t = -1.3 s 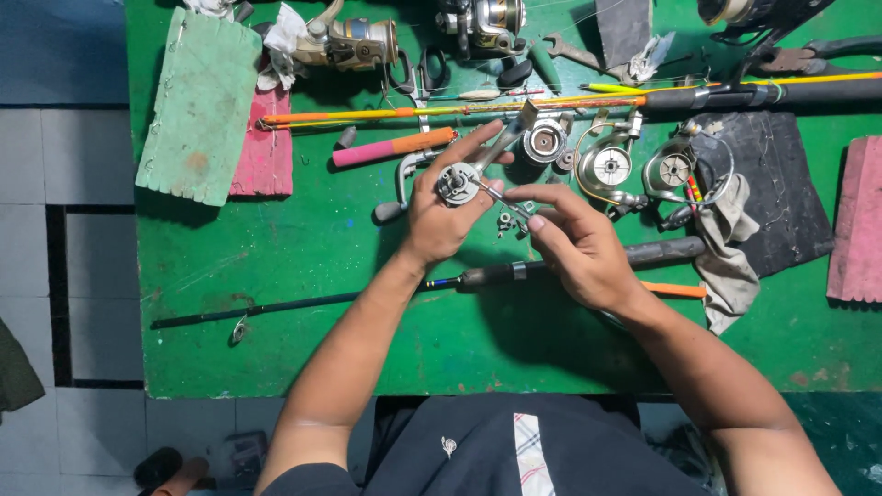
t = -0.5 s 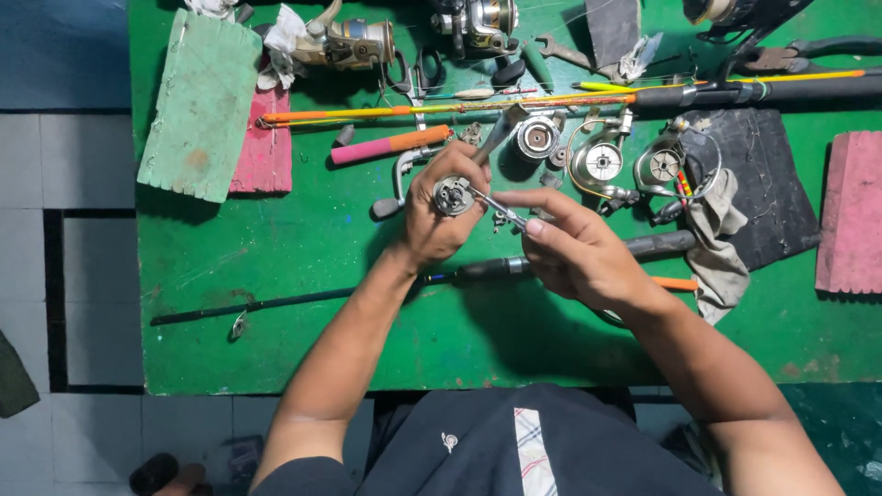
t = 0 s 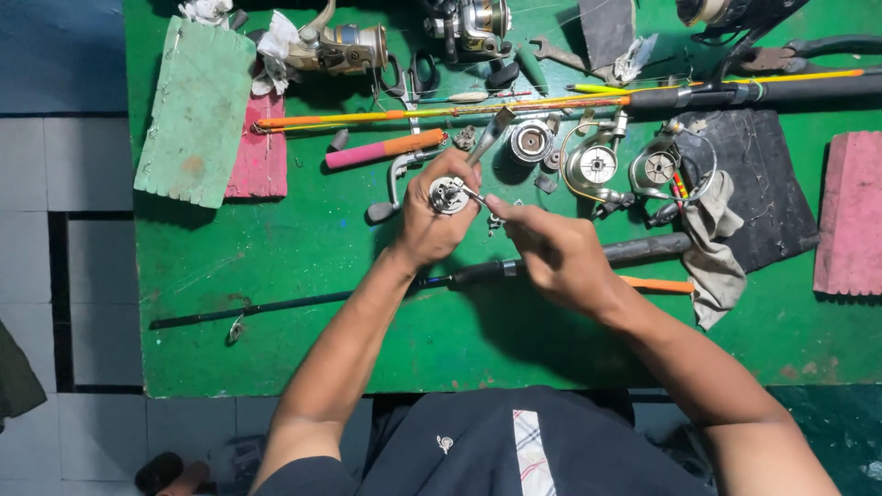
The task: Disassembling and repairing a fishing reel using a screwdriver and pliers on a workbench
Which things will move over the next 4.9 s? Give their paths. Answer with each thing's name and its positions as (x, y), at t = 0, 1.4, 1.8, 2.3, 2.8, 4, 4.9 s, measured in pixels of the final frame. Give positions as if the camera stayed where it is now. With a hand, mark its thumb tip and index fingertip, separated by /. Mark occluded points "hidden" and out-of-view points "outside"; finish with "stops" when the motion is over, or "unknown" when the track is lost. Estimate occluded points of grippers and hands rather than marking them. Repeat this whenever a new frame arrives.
silver spinning reel body: (449, 194) (455, 193) (457, 193) (460, 194) (464, 192) (469, 193) (480, 197)
small screwdriver: (493, 209) (502, 211) (513, 212) (513, 207) (516, 205) (514, 201) (552, 201)
left hand: (484, 192)/(474, 193) (480, 200)/(487, 189) (481, 198)/(488, 186) (479, 206)/(489, 188) (482, 202)/(492, 185) (490, 203)/(496, 186) (506, 199)/(509, 164)
right hand: (511, 233)/(493, 213) (512, 226)/(498, 208) (513, 216)/(501, 199) (522, 218)/(515, 209) (529, 213)/(518, 200) (531, 203)/(523, 200) (533, 200)/(533, 179)

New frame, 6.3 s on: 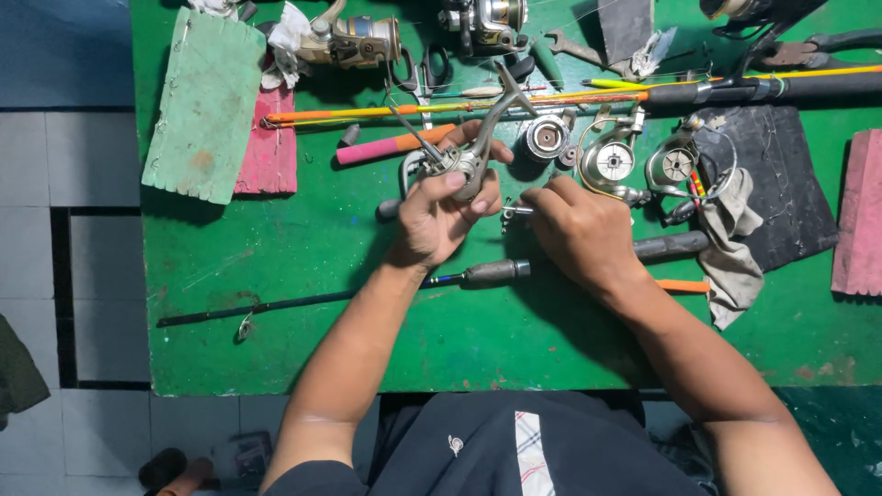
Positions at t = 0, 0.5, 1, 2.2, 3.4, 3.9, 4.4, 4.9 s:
silver spinning reel body: (462, 169) (460, 168) (451, 160) (492, 181) (520, 197) (521, 209) (494, 184) (438, 147)
small screwdriver: (525, 211) (525, 211) (529, 211) (545, 236) (556, 243) (562, 257) (593, 245) (542, 253)
silver reel side cover: (469, 174) (463, 172) (452, 164) (493, 188) (523, 206) (526, 218) (567, 198) (504, 222)
round reel drive gear: hidden hidden hidden hidden hidden hidden (494, 183) (438, 143)
left hand: (460, 179)/(485, 122) (436, 156)/(486, 121) (421, 145)/(472, 113) (465, 165)/(511, 140) (505, 183)/(540, 147) (491, 203)/(545, 169) (449, 169)/(516, 137) (382, 133)/(455, 117)
right hand: (534, 210)/(528, 196) (535, 207)/(529, 195) (529, 209)/(526, 196) (520, 218)/(534, 166) (518, 219)/(532, 174) (523, 236)/(542, 187) (553, 231)/(579, 161) (509, 253)/(508, 197)

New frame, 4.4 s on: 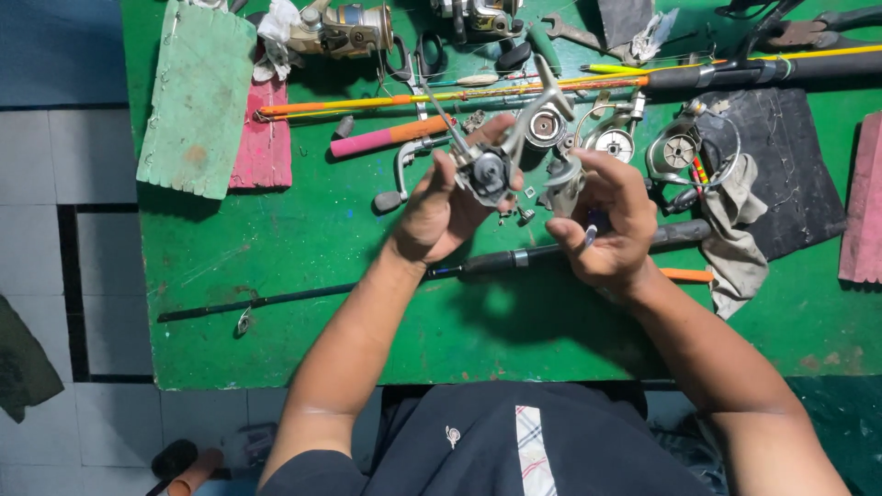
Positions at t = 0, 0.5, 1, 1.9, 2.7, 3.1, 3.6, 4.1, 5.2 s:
silver spinning reel body: (488, 172) (430, 134) (444, 143) (503, 178) (511, 187) (497, 169) (409, 107) (439, 120) (523, 188)
small screwdriver: (590, 236) (538, 243) (480, 250) (555, 233) (557, 235) (575, 241) (476, 221) (502, 217) (564, 235)
silver reel side cover: (564, 186) (499, 211) (464, 231) stops
round reel drive gear: (488, 171) (429, 130) (444, 141) (504, 173) (518, 190) (500, 169) (406, 103) (438, 116) (527, 189)
small metal bearing ring: hidden hidden hidden (507, 173) (522, 187) (534, 195) (495, 195) (464, 195) (464, 195)
left hand: (440, 157)/(511, 122) (371, 120)/(447, 101) (391, 128)/(461, 107) (473, 163)/(514, 150) (510, 192)/(525, 158) (481, 165)/(505, 136) (373, 114)/(409, 75) (408, 128)/(436, 86) (518, 184)/(535, 159)
right hand: (548, 221)/(576, 147) (505, 243)/(502, 185) (469, 255)/(475, 210) (514, 205)/(525, 165) (520, 194)/(527, 176) (532, 204)/(541, 184) (481, 196)/(468, 181) (495, 187)/(482, 173) (538, 178)/(535, 181)

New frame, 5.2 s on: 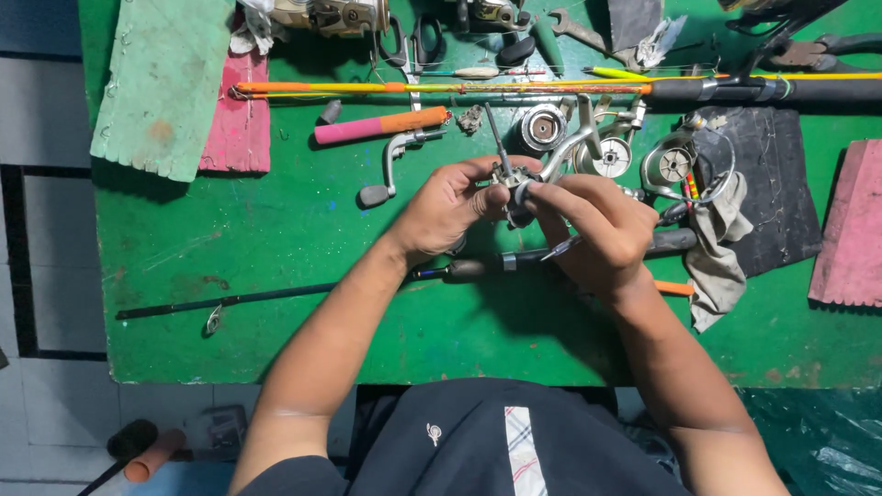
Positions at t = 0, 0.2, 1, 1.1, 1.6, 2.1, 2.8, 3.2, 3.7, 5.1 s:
silver spinning reel body: (517, 193) (516, 195) (406, 98) (401, 97) (407, 101) (470, 134) (475, 168) (472, 179) (470, 187) (470, 200)
small screwdriver: (560, 249) (566, 255) (583, 200) (548, 204) (480, 183) (559, 184) (529, 206) (524, 209) (522, 216) (509, 214)
round reel drive gear: (524, 197) (527, 198) (514, 195) (490, 198) (431, 185) hidden hidden hidden hidden hidden
left hand: (512, 189)/(531, 161) (509, 191)/(532, 162) (375, 111)/(394, 86) (367, 113)/(395, 60) (371, 109)/(402, 56) (448, 157)/(452, 90) (497, 192)/(485, 117) (498, 194)/(500, 143) (489, 201)/(504, 161) (483, 211)/(504, 188)
right hand: (536, 186)/(533, 188) (539, 194)/(536, 194) (527, 187)/(524, 182) (495, 193)/(494, 190) (459, 177)/(458, 153) (549, 209)/(555, 162) (546, 218)/(520, 165) (545, 221)/(511, 178) (538, 229)/(505, 193) (523, 235)/(502, 222)

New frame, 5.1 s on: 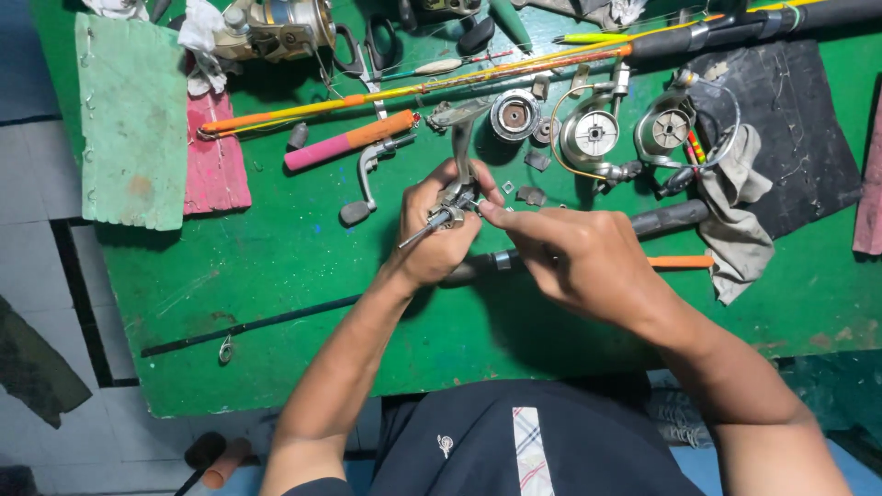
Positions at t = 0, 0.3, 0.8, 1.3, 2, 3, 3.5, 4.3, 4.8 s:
left hand: (476, 211)/(492, 186) (480, 211)/(497, 189) (482, 212)/(498, 191) (478, 218)/(503, 183) (472, 207)/(491, 175) (474, 204)/(496, 172) (477, 207)/(497, 175) (478, 208)/(498, 176) (484, 199)/(502, 163)
right hand: (517, 235)/(492, 225) (534, 236)/(486, 223) (527, 246)/(495, 226) (535, 232)/(524, 224) (523, 219)/(526, 208) (535, 219)/(522, 210) (524, 226)/(518, 210) (535, 207)/(523, 203) (534, 214)/(523, 199)

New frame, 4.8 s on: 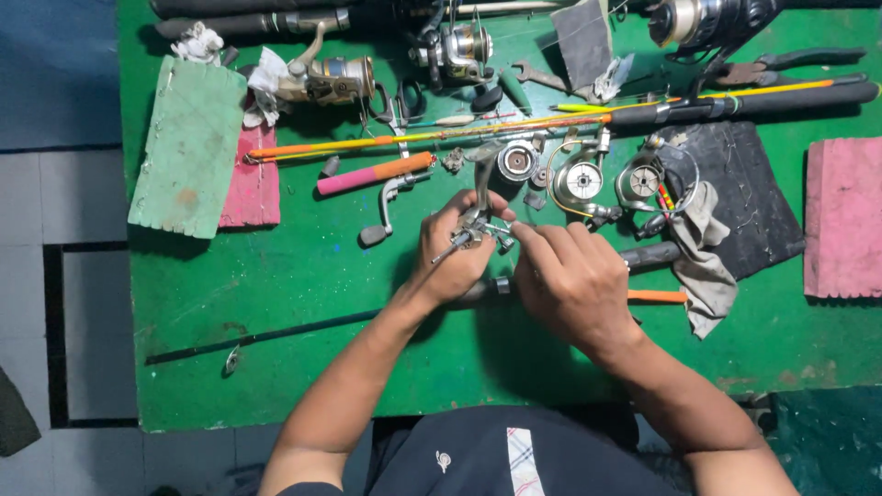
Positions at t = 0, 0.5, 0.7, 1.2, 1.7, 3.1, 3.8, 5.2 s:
silver spinning reel body: (471, 227) (469, 228) (466, 227) (477, 199) (481, 144) (462, 168) (475, 180) (474, 191)
small screwdriver: (504, 231) (507, 236) (508, 235) (554, 236) (641, 137) (600, 202) (588, 203) (545, 194)
left hand: (486, 236)/(502, 205) (483, 239)/(499, 207) (481, 238)/(498, 204) (508, 222)/(506, 165) (543, 177)/(520, 93) (508, 184)/(470, 118) (507, 193)/(499, 147) (503, 197)/(499, 154)
right hand: (529, 245)/(520, 231) (529, 248)/(513, 241) (529, 244)/(511, 242) (556, 243)/(537, 204) (645, 191)/(635, 108) (602, 215)/(585, 188) (587, 215)/(568, 194) (555, 203)/(558, 196)

